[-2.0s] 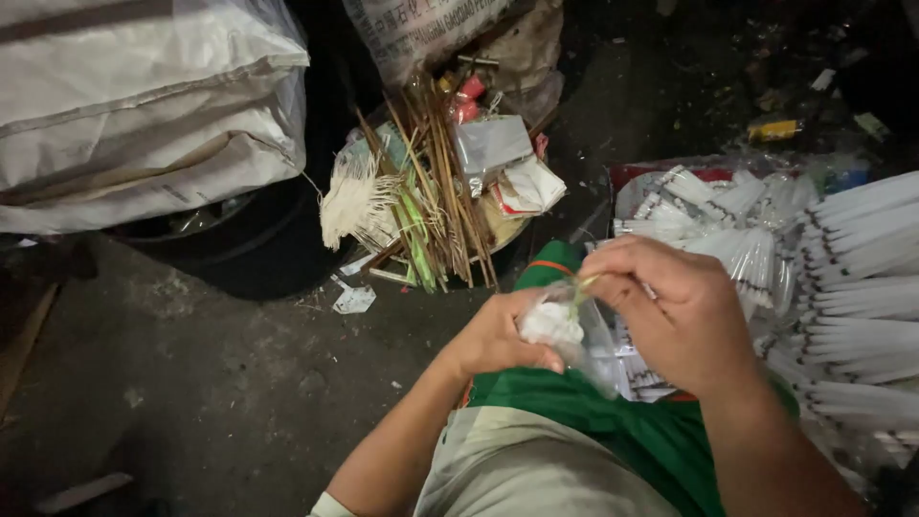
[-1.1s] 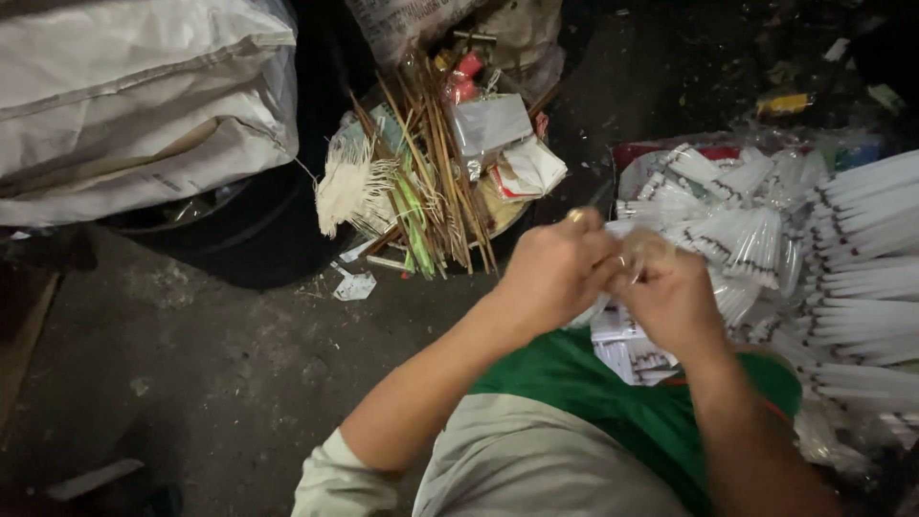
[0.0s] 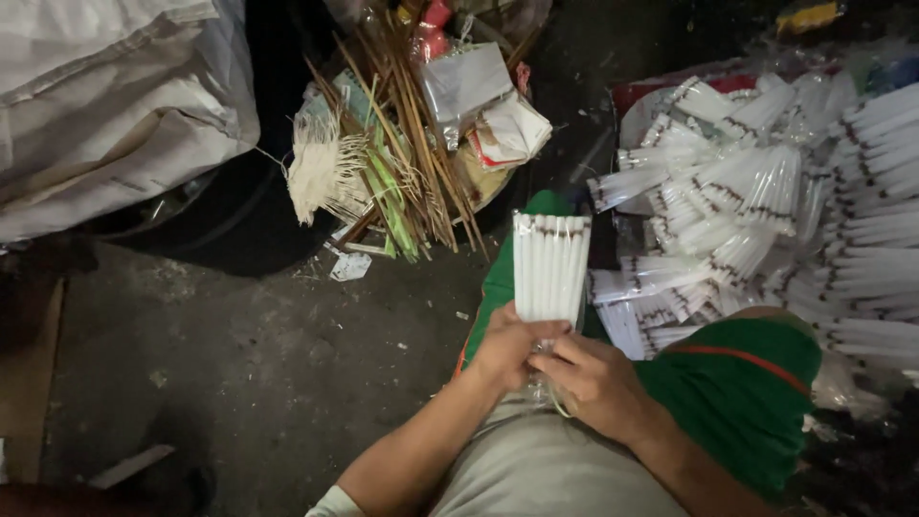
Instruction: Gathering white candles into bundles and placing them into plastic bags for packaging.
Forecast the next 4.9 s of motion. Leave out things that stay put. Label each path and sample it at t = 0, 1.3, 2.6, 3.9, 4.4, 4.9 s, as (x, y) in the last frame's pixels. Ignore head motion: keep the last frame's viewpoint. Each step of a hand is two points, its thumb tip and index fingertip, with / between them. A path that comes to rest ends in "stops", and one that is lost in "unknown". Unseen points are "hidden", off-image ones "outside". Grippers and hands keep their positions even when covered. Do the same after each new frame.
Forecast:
bagged bundle of white candles: (550, 280) (549, 325) (560, 307) (548, 339) (551, 362) (517, 348)
short white tying string: hidden (438, 196) (536, 370) (503, 392) (486, 337) (507, 369)
left hand: (570, 326)/(560, 312) (493, 370)/(520, 359) (527, 311)/(528, 329) (500, 362)/(488, 372) (488, 382)/(490, 394) (504, 356)/(501, 371)
right hand: (547, 363)/(531, 360) (446, 203)/(440, 193) (573, 415)/(591, 431) (502, 393)/(495, 395) (486, 350)/(479, 359) (519, 385)/(501, 392)

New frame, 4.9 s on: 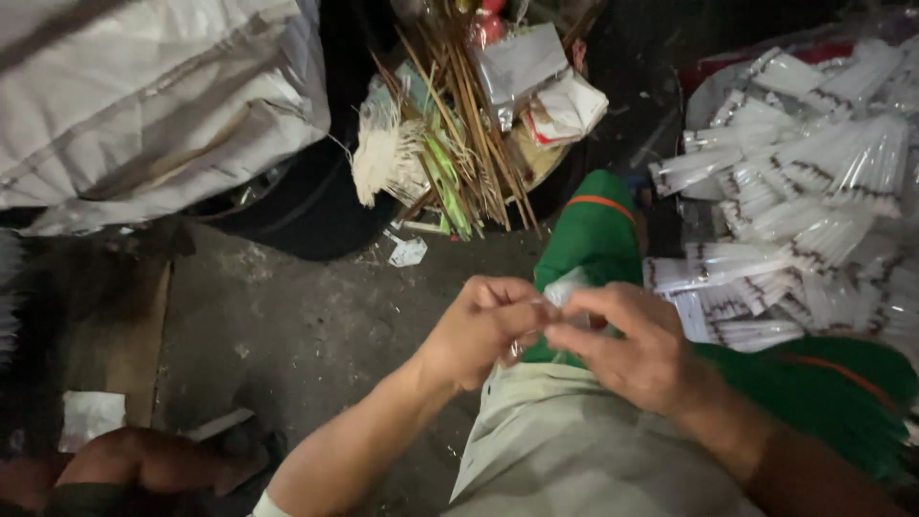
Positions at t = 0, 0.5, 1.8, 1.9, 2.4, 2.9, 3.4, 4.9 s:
bagged bundle of white candles: (563, 299) (580, 331) (568, 333) (561, 339) (593, 329) (606, 327) (601, 323) (602, 295)
short white tying string: (553, 319) (591, 315) (553, 296) (559, 293) (623, 268) (625, 295) (618, 300) (632, 279)
left hand: (551, 308)/(547, 323) (564, 408)/(585, 350) (545, 284)/(542, 288) (559, 277)/(554, 275) (598, 303)/(598, 296) (618, 307)/(612, 304) (623, 305)/(628, 294) (626, 311)/(619, 309)
right hand: (564, 332)/(546, 338) (608, 299)/(605, 301) (579, 298)/(578, 300) (569, 300)/(569, 303) (603, 278)/(599, 282) (618, 295)/(626, 284) (627, 289)/(612, 310) (633, 297)/(631, 295)

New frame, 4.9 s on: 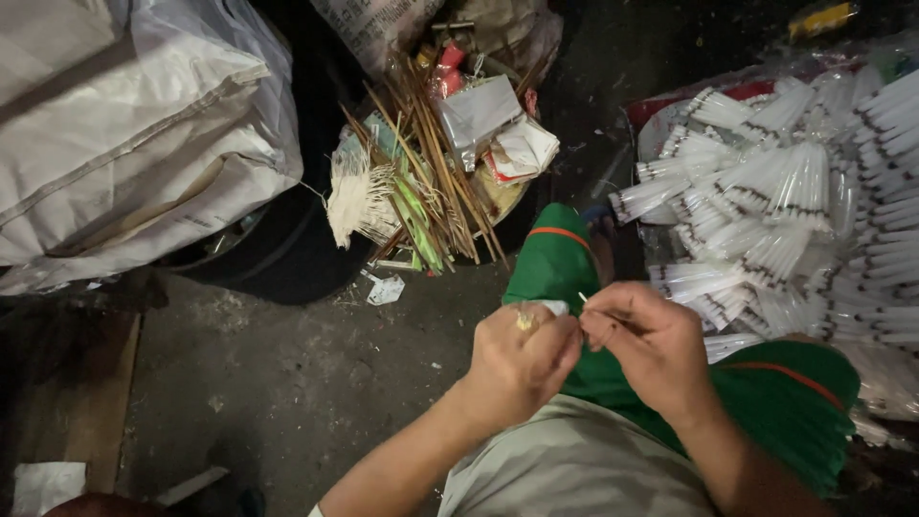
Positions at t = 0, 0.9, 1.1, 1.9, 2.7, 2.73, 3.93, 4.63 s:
bagged bundle of white candles: (557, 319) (562, 323) (558, 334) (630, 298) (753, 223) stops
short white tying string: (583, 302) (578, 319) (570, 321) (660, 211) hidden hidden hidden hidden
left hand: (577, 332)/(571, 330) (575, 334)/(567, 324) (532, 294)/(531, 298) (623, 304)/(624, 294) (621, 331)/(615, 312) (619, 335)/(613, 316) (536, 305)/(539, 299) (536, 283)/(532, 281)
right hand: (587, 318)/(586, 317) (590, 319)/(581, 334) (579, 324)/(575, 335) (641, 288)/(643, 272) (675, 315)/(680, 315) (672, 314)/(678, 313) (665, 339)/(676, 333) (634, 312)/(650, 305)

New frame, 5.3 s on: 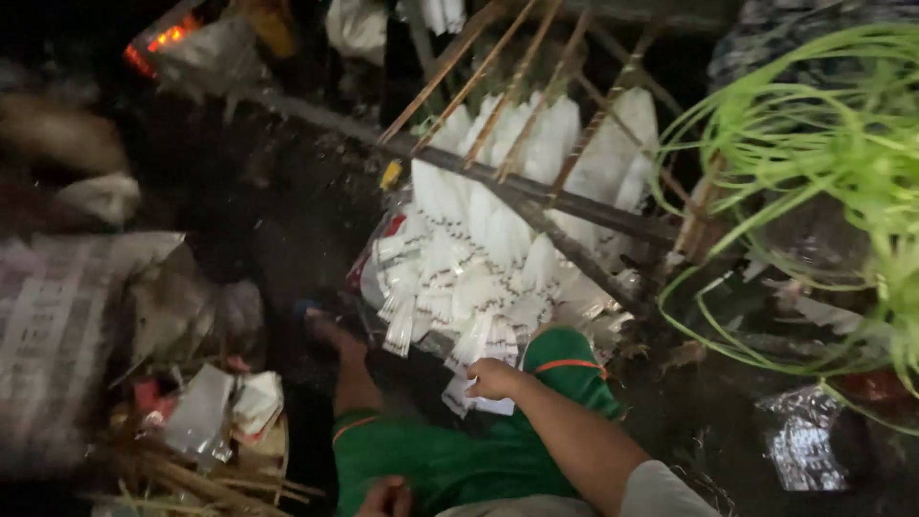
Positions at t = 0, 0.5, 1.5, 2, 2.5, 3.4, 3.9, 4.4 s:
bunch of white candles with gold bands: hidden hidden hidden hidden hidden (304, 466) (355, 483) (345, 487)
left hand: (407, 483)/(402, 472) (467, 474)/(461, 457) (467, 459)/(462, 447) (470, 460)/(466, 446) (466, 456)/(462, 444) (328, 464)/(342, 430) (404, 506)/(385, 495) (383, 503)/(363, 497)
right hand: (464, 393)/(467, 375) (485, 360)/(481, 354) (657, 170)/(672, 150) (633, 179)/(680, 151) (557, 239)/(557, 223) outside (366, 450)/(347, 415) (367, 454)/(353, 422)

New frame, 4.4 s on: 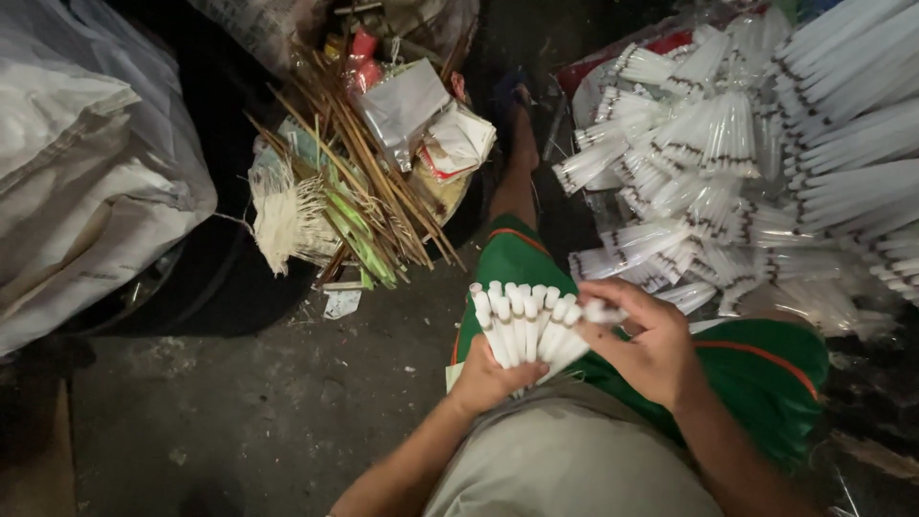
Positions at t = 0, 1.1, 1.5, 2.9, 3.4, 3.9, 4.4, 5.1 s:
bunch of white candles with gold bands: (531, 327) (545, 347) (551, 350) (612, 302) (634, 281) (646, 300) (645, 323) (661, 328)
clear plastic bag: hidden hidden hidden hidden (394, 107) (339, 123) (479, 257) (567, 366)
left hand: (551, 367)/(538, 348) (555, 379)/(549, 370) (558, 386)/(551, 381) (514, 225)/(493, 242) (378, 142)/(380, 131) (321, 128)/(324, 132) (456, 194)/(445, 199) (620, 303)/(606, 316)
right hand: (578, 324)/(585, 282) (566, 346)/(561, 308) (572, 352)/(560, 309) (636, 286)/(595, 263) (665, 261)/(620, 241) (672, 275)/(626, 249) (687, 303)/(639, 256) (686, 318)/(645, 272)

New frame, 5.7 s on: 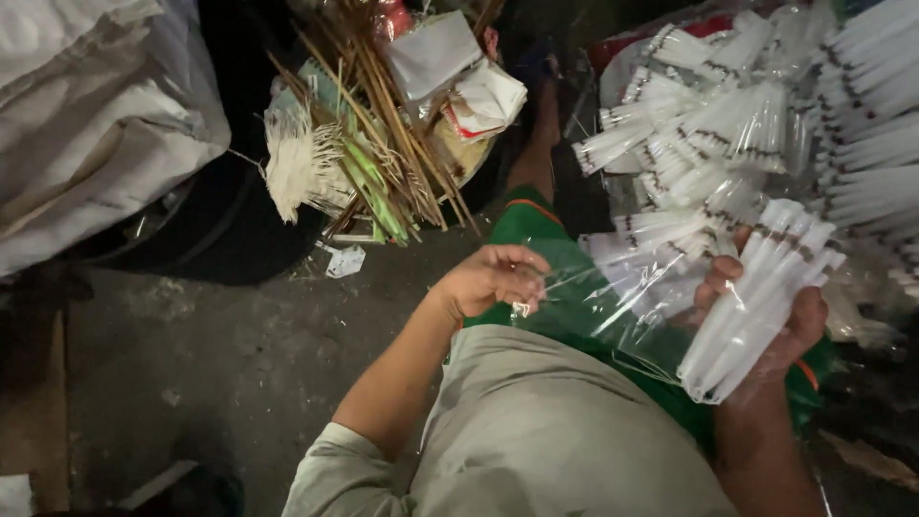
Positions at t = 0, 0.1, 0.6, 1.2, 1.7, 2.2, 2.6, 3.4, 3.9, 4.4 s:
bunch of white candles with gold bands: (754, 302) (749, 298) (701, 291) (696, 274) (686, 290) (673, 301) (679, 315) (630, 329) (626, 326) (599, 234)
clear plastic bag: (610, 302) (607, 295) (622, 297) (645, 255) (639, 248) (650, 244) (612, 229) (599, 222) (616, 249) (599, 234)
left hand: (535, 287)/(547, 270) (532, 274)/(539, 260) (599, 280)/(588, 246) (683, 340)/(659, 282) (612, 270)/(611, 262) (645, 273)/(663, 267) (561, 248)/(587, 199) (589, 297)/(640, 235) (593, 306)/(637, 260) (569, 282)/(577, 172)
right hand: (810, 295)/(742, 235) (802, 290)/(736, 231) (747, 275)/(691, 235) (694, 262)/(663, 248) (719, 265)/(675, 247) (704, 282)/(666, 264) (709, 288)/(645, 263) (601, 299)/(602, 283) (621, 281)/(615, 282) (688, 216)/(641, 211)

